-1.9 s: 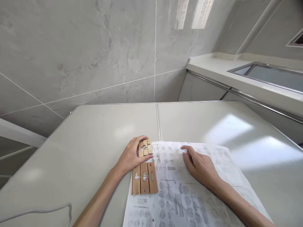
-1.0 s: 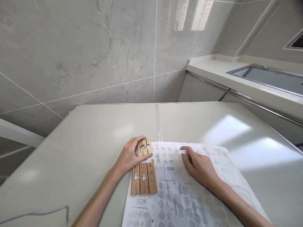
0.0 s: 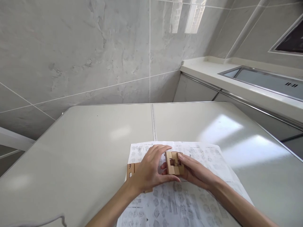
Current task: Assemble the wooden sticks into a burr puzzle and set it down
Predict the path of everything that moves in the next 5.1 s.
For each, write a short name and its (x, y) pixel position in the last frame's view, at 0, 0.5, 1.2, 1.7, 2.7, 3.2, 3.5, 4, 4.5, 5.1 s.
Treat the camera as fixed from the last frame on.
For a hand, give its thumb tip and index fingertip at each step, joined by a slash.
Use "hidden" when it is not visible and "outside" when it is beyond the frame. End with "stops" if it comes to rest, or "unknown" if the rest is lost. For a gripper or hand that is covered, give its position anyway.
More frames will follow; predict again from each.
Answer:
notched light wooden stick: (169, 163) (170, 161) (167, 157) (166, 157) (154, 152) (162, 168) (160, 165) (156, 160) (152, 156) (156, 159)
notched light wooden stick: (176, 163) (182, 158) (185, 158) (187, 161) (179, 157) (181, 171) (179, 168) (168, 156) (168, 159) (172, 164)
notched light wooden stick: (181, 163) (187, 159) (187, 155) (189, 155) (181, 147) (175, 155) (175, 155) (181, 145) (180, 149) (176, 168)
left hand: (182, 186)/(175, 149) (179, 179)/(168, 148) (175, 172)/(166, 146) (174, 172)/(166, 146) (163, 156)/(161, 153) (178, 174)/(179, 164) (176, 169)/(173, 163) (160, 147)/(162, 151) (163, 149)/(166, 155) (169, 158)/(168, 159)
right hand: (177, 153)/(166, 160) (182, 144)/(176, 156) (184, 145)/(174, 153) (188, 146)/(187, 161) (183, 149)/(175, 152) (178, 158)/(172, 166) (177, 157)/(170, 163) (182, 148)/(178, 150) (185, 149)/(177, 152) (181, 171)/(185, 169)

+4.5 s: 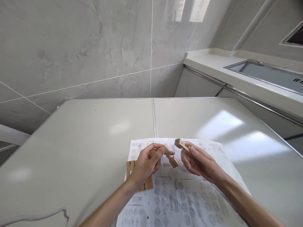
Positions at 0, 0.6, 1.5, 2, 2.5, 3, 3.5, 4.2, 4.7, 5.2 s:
notched light wooden stick: (153, 153) (157, 157) (162, 163) (168, 176) (170, 180) (181, 156) (178, 151) (177, 154) (177, 155) (176, 160)
notched light wooden stick: (170, 157) (175, 162) (180, 169) (189, 192) (190, 198) (189, 186) (168, 154) (172, 157) (173, 161) (175, 162)
notched light wooden stick: (183, 146) (178, 166) (178, 163) (186, 201) (186, 205) (185, 193) (168, 149) (168, 151) (169, 153) (171, 157)
left hand: (165, 147)/(167, 152) (172, 156)/(170, 157) (179, 169)/(175, 167) (188, 195)/(182, 171) (188, 200)/(181, 174) (186, 186)/(178, 165) (165, 148)/(162, 146) (178, 164)/(170, 146) (182, 173)/(173, 146) (183, 175)/(177, 149)
right hand: (189, 147)/(179, 150) (184, 170)/(188, 167) (182, 157)/(184, 163) (179, 169)/(175, 167) (174, 184)/(166, 175) (188, 151)/(182, 152) (184, 154)/(181, 150) (182, 158)/(177, 154) (182, 158)/(177, 154) (181, 162)/(176, 159)

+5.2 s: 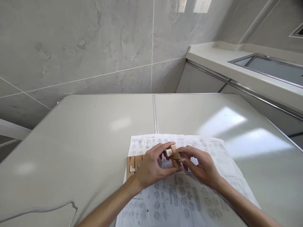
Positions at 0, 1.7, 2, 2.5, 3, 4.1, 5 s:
notched light wooden stick: (176, 155) hidden (219, 142) (219, 142) (223, 142) stops
notched light wooden stick: (175, 158) hidden (220, 141) stops
notched light wooden stick: (170, 153) hidden (218, 143) (217, 144) (220, 143) stops
set of flat slotted wooden pieces: (135, 167) (135, 167) (135, 167) (140, 171) (141, 170) (163, 160) (179, 141)
left hand: (183, 171)/(177, 144) (179, 165)/(177, 149) (170, 165)/(173, 155) (147, 186)/(140, 157) (147, 192)/(141, 158) (174, 180)/(170, 144) (173, 148)/(165, 155)

